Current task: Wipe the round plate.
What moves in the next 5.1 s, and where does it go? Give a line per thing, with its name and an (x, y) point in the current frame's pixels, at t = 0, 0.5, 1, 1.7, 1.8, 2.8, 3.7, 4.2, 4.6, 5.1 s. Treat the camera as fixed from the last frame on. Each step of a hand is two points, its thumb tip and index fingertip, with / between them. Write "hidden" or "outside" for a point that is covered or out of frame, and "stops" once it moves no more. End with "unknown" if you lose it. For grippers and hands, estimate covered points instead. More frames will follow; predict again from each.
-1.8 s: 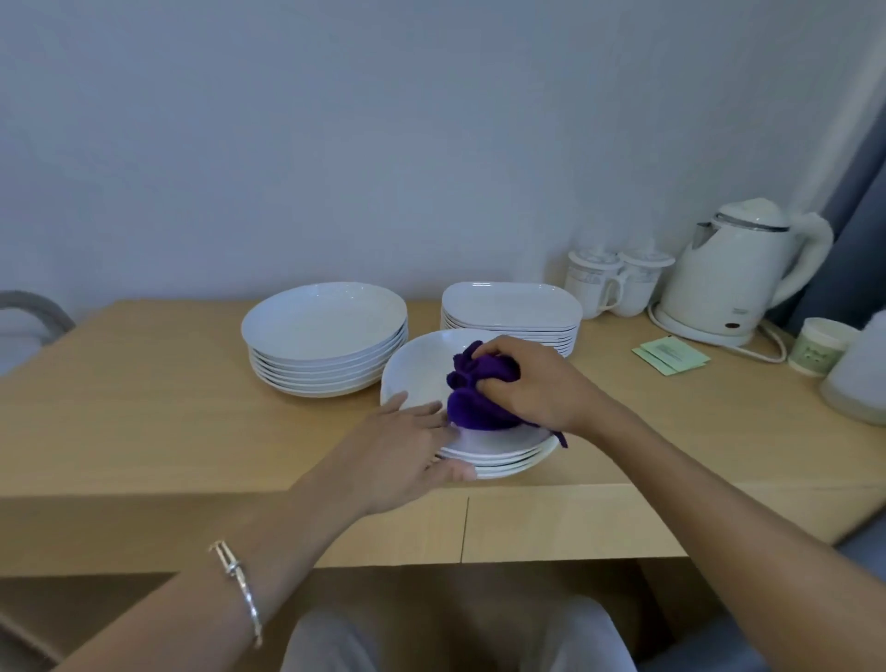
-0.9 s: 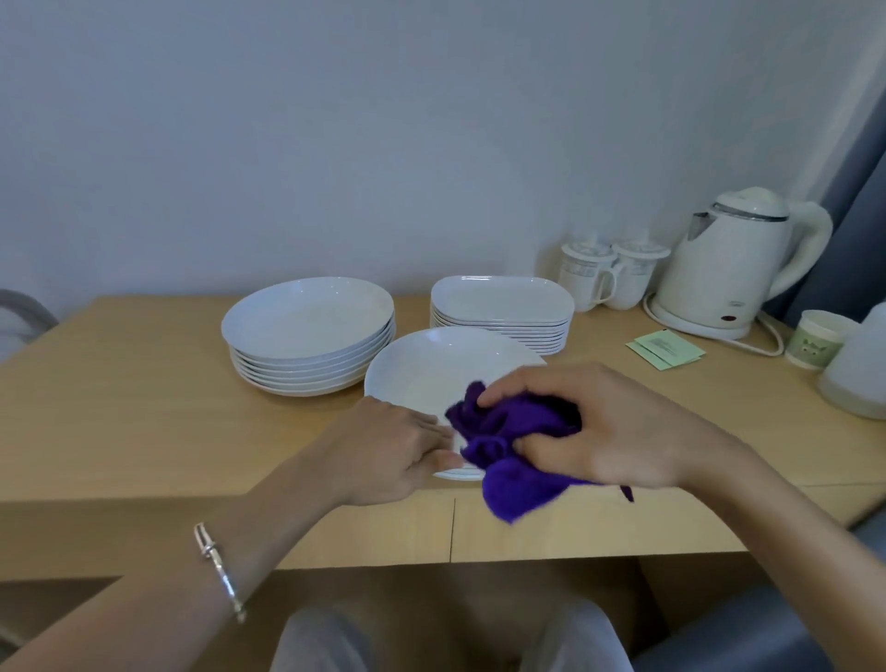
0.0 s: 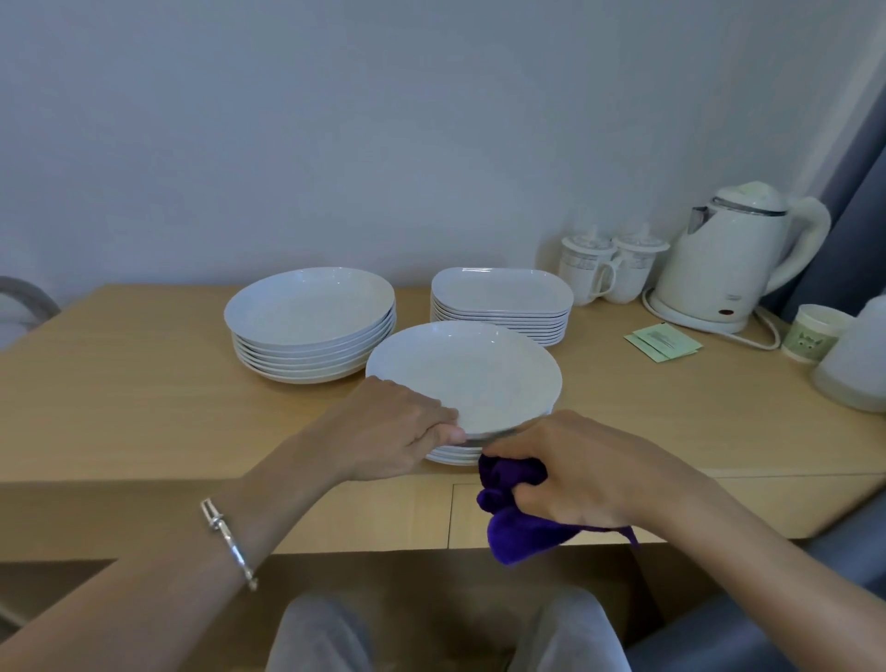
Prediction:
purple cloth: (521, 510) (498, 385) (474, 357) (446, 335) (442, 334) (423, 282) (429, 276) (461, 391) (317, 346) (390, 284)
round white plate: (464, 378) (436, 291) (407, 351) (415, 356) (415, 357) (419, 355) (423, 355) (422, 354) (414, 344) (421, 357)
left hand: (461, 422)/(462, 419) (409, 245)/(392, 298) (320, 302)/(340, 313) (405, 380)/(354, 321) (427, 405)/(362, 308) (432, 407)/(344, 301) (433, 411)/(348, 304) (431, 406)/(355, 312) (277, 306)/(288, 267) (396, 348)/(343, 287)
right hand: (514, 485)/(494, 482) (503, 364)/(457, 338) (484, 344)/(457, 327) (419, 371)/(441, 300) (419, 364)/(436, 306) (413, 284)/(417, 245) (420, 265)/(413, 261) (456, 452)/(447, 358) (307, 375)/(310, 319) (380, 271)/(393, 247)

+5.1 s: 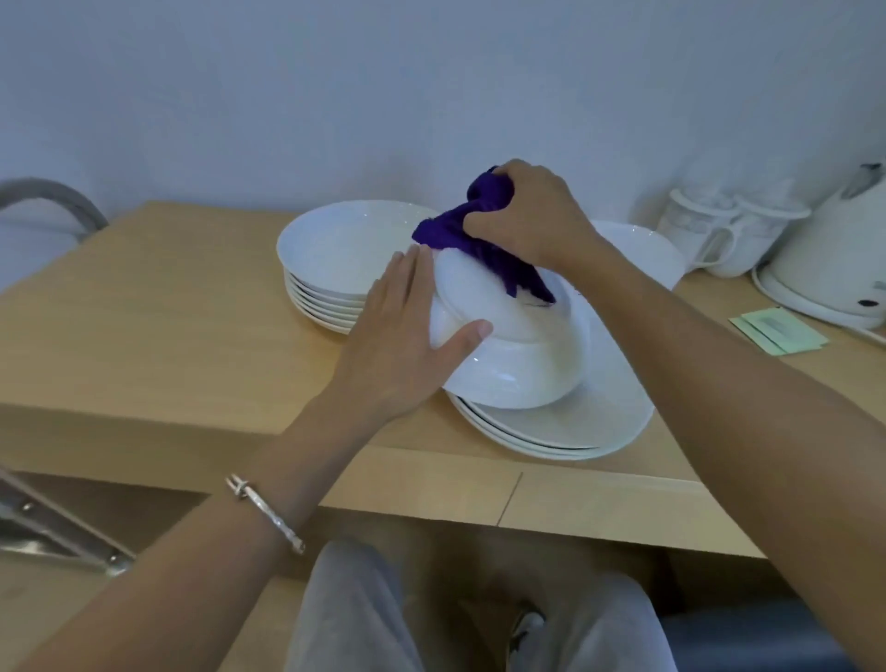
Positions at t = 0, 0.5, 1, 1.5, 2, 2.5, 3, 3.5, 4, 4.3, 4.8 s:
purple cloth: (472, 233) (462, 278) (516, 304) (545, 282) (559, 312) (652, 215) (510, 358) (508, 357) (478, 363) (513, 310) (471, 348)
round white plate: (501, 326) (511, 339) (502, 328) (508, 325) (497, 327) (526, 243) (353, 204) (365, 236) (380, 243) stops
left hand: (480, 315)/(420, 232) (440, 304)/(435, 267) (440, 304)/(420, 263) (451, 305)/(430, 254) (401, 326)/(471, 296) (414, 231)/(469, 205) (303, 233)/(287, 199) (286, 207)/(256, 230) (341, 236)/(292, 198) (497, 351)/(478, 287) (504, 354)/(463, 275)
right hand: (465, 216)/(481, 186) (444, 285)/(437, 251) (509, 310)/(493, 271) (540, 287)/(534, 252) (563, 305)/(555, 266) (659, 216)/(673, 166) (512, 357)/(498, 343) (507, 354)/(496, 333) (469, 391)/(461, 320) (520, 321)/(509, 284) (453, 362)/(450, 357)

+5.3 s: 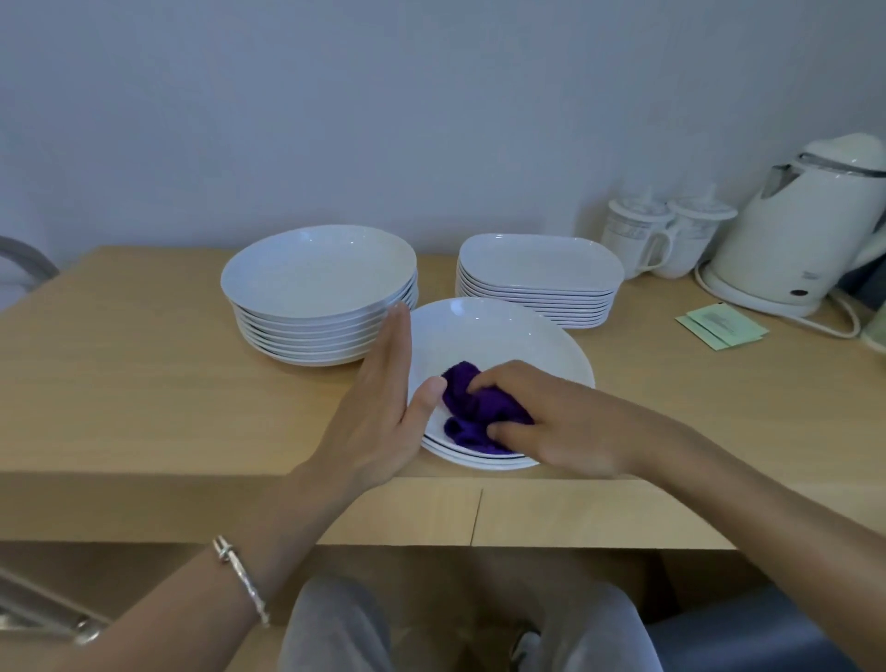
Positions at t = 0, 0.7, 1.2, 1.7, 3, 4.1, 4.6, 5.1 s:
purple cloth: (482, 409) (520, 391) (500, 331) (437, 348) (665, 210) (474, 330) (374, 267) (466, 262)
round white plate: (497, 374) (497, 374) (497, 374) (497, 374) (532, 321) (422, 343) (422, 359) (434, 343)
left hand: (448, 372)/(405, 305) (461, 378)/(419, 311) (457, 375)/(420, 311) (462, 374)/(417, 301) (534, 278)/(524, 322) (453, 416)/(394, 322) (446, 397)/(388, 327) (447, 397)/(389, 327)
right hand: (485, 425)/(461, 397) (522, 401)/(501, 360) (503, 346)/(493, 317) (421, 375)/(419, 349) (648, 228)/(676, 164) (461, 351)/(466, 296) (374, 293)/(365, 246) (458, 252)/(455, 240)

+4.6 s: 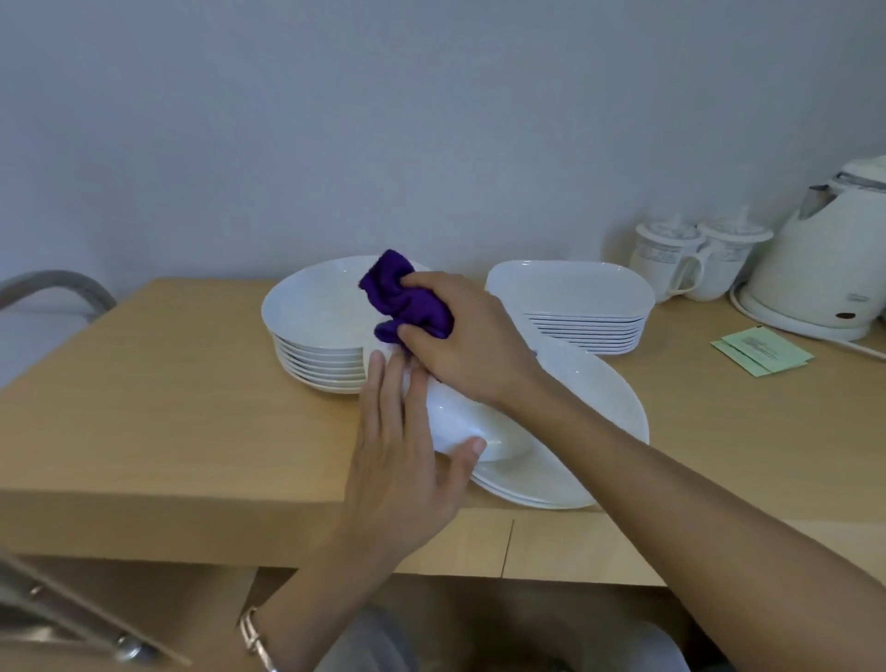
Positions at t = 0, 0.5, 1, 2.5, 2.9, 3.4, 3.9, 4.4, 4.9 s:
purple cloth: (406, 301) (493, 292) (518, 402) (464, 363) (527, 333) (472, 289) (455, 359) (541, 340) (550, 397)
round white plate: (451, 388) (463, 373) (456, 375) (457, 375) (468, 372) (471, 373) (463, 367) (470, 371) (458, 372)
left hand: (476, 427)/(419, 357) (477, 427)/(420, 357) (469, 432)/(429, 346) (501, 447)/(405, 316) (496, 445)/(408, 313) (498, 446)/(409, 315) (502, 455)/(401, 313) (495, 445)/(391, 309) (402, 368)/(375, 350)
right hand: (406, 325)/(397, 281) (486, 282)/(482, 271) (502, 479)/(509, 367) (449, 387)/(456, 347) (507, 349)/(523, 318) (453, 287)/(466, 263) (435, 380)/(464, 366) (530, 347)/(543, 323) (527, 412)/(546, 387)

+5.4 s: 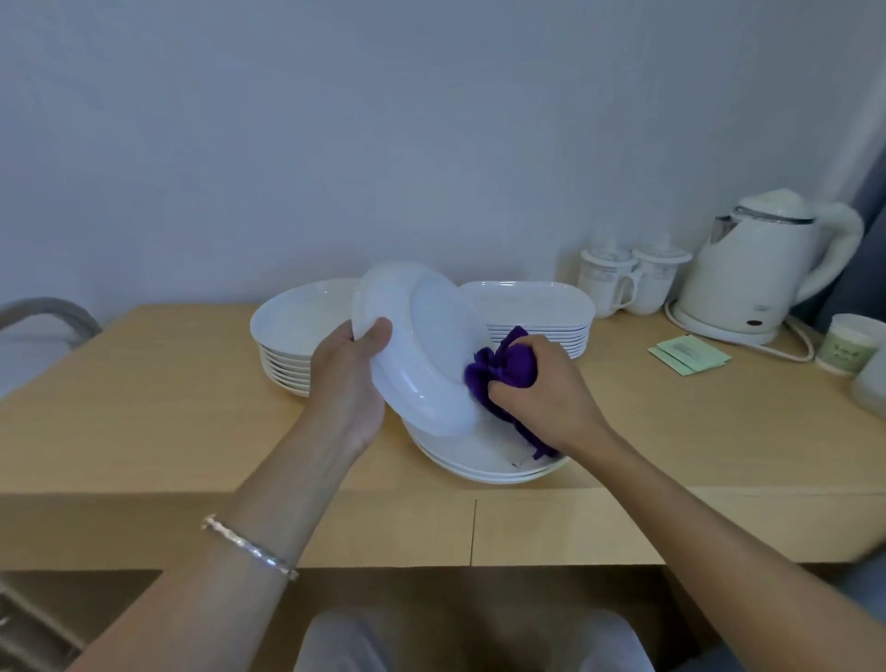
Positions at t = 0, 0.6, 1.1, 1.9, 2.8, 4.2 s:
purple cloth: (504, 373) (470, 386) (470, 386) (437, 376) stops
round white plate: (422, 348) (349, 290) (335, 310) (326, 311) stops
left hand: (391, 324)/(397, 310) (375, 302)/(377, 286) (365, 331)/(365, 322) (452, 420)/(415, 351) (435, 412)/(408, 358) (432, 409)/(407, 357)
right hand: (478, 376)/(502, 368) (448, 406)/(474, 386) (452, 405)/(474, 379) (433, 384)/(426, 371) (444, 372)/(440, 354) (437, 379)/(436, 354)

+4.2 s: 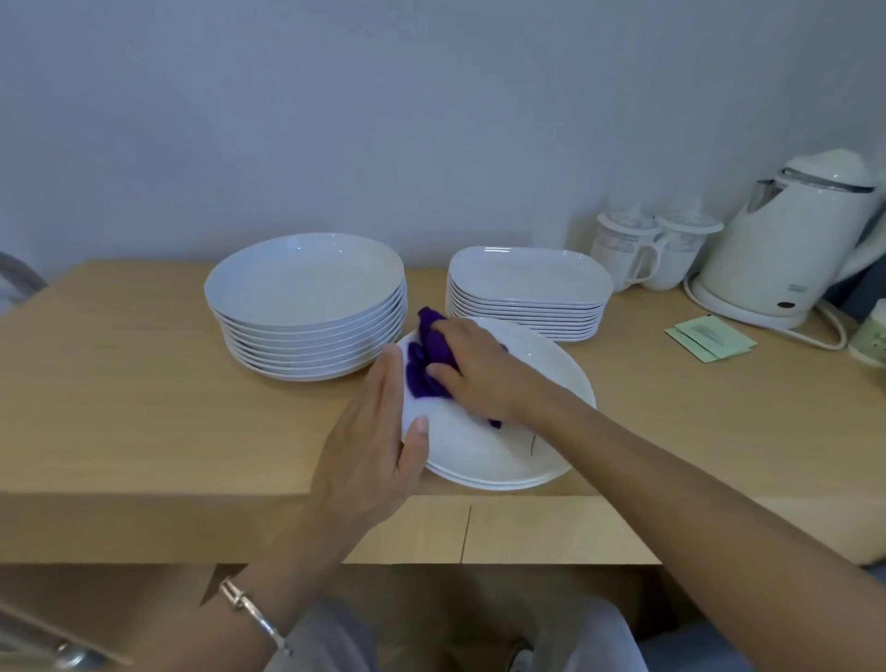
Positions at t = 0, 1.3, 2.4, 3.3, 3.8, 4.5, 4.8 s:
purple cloth: (429, 356) (613, 330) (454, 334) (398, 308) (422, 264) (463, 400) (342, 332)
round white plate: (496, 400) (493, 388) (409, 357) (398, 361) (404, 351) (392, 357) (398, 353)
left hand: (423, 406)/(394, 341) (552, 409)/(487, 427) (386, 377)/(325, 317) (431, 415)/(384, 342) (429, 415)/(380, 342) (402, 412)/(349, 321) (348, 384)/(289, 304)
right hand: (429, 364)/(429, 334) (611, 324)/(599, 279) (424, 349)/(442, 298) (390, 307)/(377, 279) (404, 238)/(406, 241) (440, 457)/(453, 348) (319, 380)/(331, 284)

